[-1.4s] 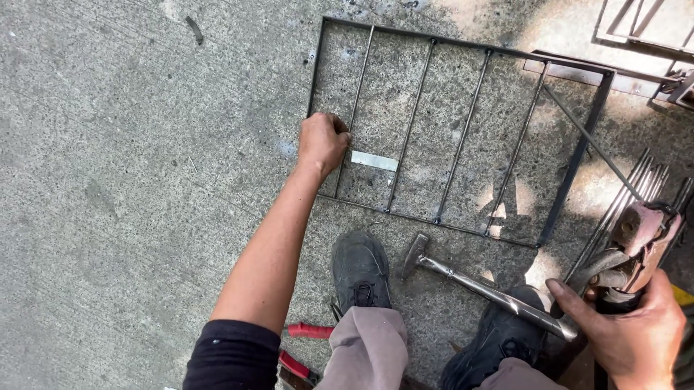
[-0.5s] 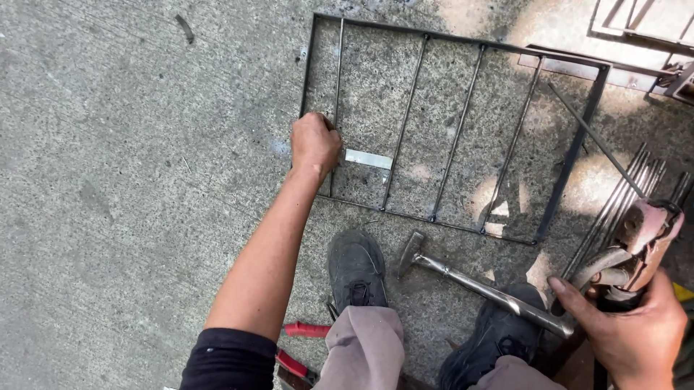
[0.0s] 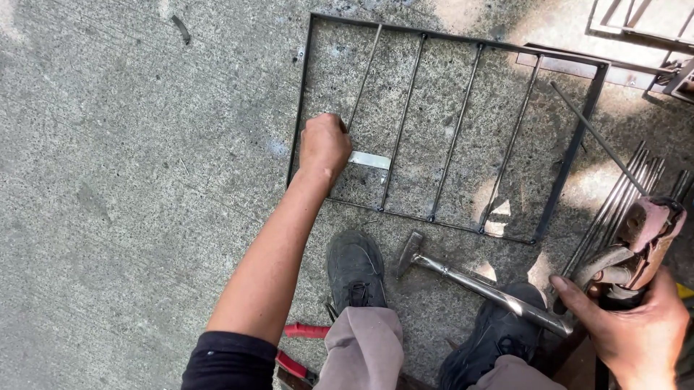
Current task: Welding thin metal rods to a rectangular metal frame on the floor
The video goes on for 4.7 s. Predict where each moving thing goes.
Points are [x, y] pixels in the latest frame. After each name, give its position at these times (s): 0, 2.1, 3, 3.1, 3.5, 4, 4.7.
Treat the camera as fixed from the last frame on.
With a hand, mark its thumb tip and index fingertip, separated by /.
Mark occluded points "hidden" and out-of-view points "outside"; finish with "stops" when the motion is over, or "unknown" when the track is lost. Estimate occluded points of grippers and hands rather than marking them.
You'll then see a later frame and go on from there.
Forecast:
thin metal rod: [354, 110] [368, 116] [347, 115] [347, 115] [347, 115] [347, 122] [361, 120]
pink welding electrode holder: [642, 247] outside [668, 232] stops
left hand: [333, 135]/[345, 138] [349, 136]/[344, 138] [323, 119]/[316, 117] [340, 125]/[323, 124] [336, 144]/[334, 147] [336, 152]/[334, 150] [336, 142]/[334, 142]
right hand: [567, 284]/[607, 280] outside [468, 304]/[483, 279] [462, 297]/[476, 274] [438, 201]/[462, 195] [408, 171]/[414, 183] [445, 277]/[471, 267]

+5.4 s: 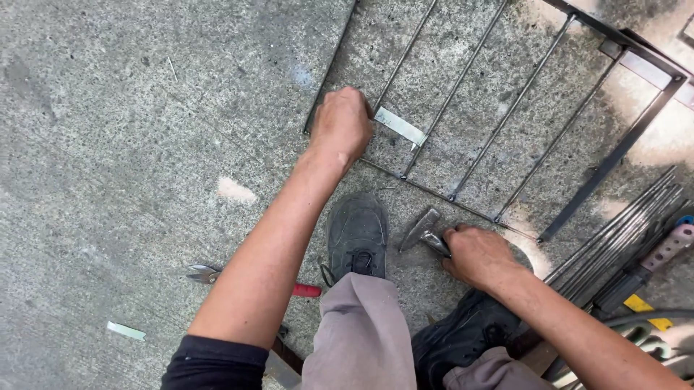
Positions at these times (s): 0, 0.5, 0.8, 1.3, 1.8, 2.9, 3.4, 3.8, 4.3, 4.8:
thin metal rod: [396, 70] [394, 65] [395, 67] [396, 65] [398, 61] [402, 58] [390, 61] [391, 60] [389, 53] [423, 46]
hammer with steel handle: [473, 270] [473, 270] [473, 270] [473, 270] [473, 270] [473, 270] [465, 259] [423, 230] [368, 207] [446, 188]
left hand: [359, 120]/[371, 122] [367, 123]/[370, 123] [368, 116]/[371, 115] [367, 124]/[367, 124] [351, 129]/[353, 126] [363, 101]/[371, 12] [352, 86]/[390, 54] [339, 69]/[387, 62] [346, 76]/[385, 59] [392, 57]/[370, 63]
right hand: [446, 265]/[452, 243] [428, 155]/[438, 160] [428, 138]/[431, 141] [427, 139]/[428, 141] [434, 134]/[438, 137] [392, 84]/[402, 92] [454, 259]/[457, 244] [412, 235]/[411, 219] [346, 186]/[345, 167] [428, 160]/[435, 139]

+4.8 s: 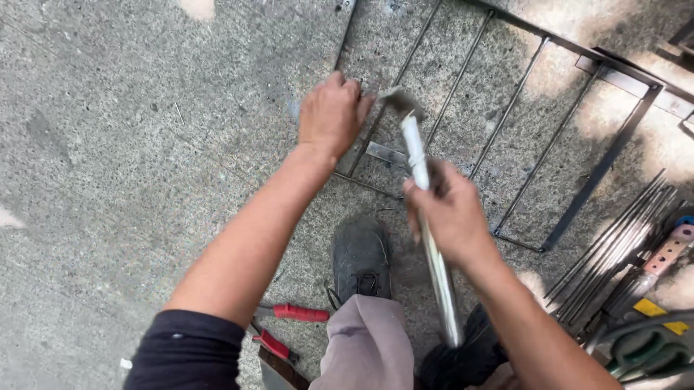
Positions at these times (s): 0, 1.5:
thin metal rod: [397, 82] [383, 82]
hammer with steel handle: [427, 211] [462, 212]
left hand: [371, 95]/[351, 102] [377, 89]/[371, 90]
right hand: [408, 186]/[414, 166] [438, 204]/[451, 202]

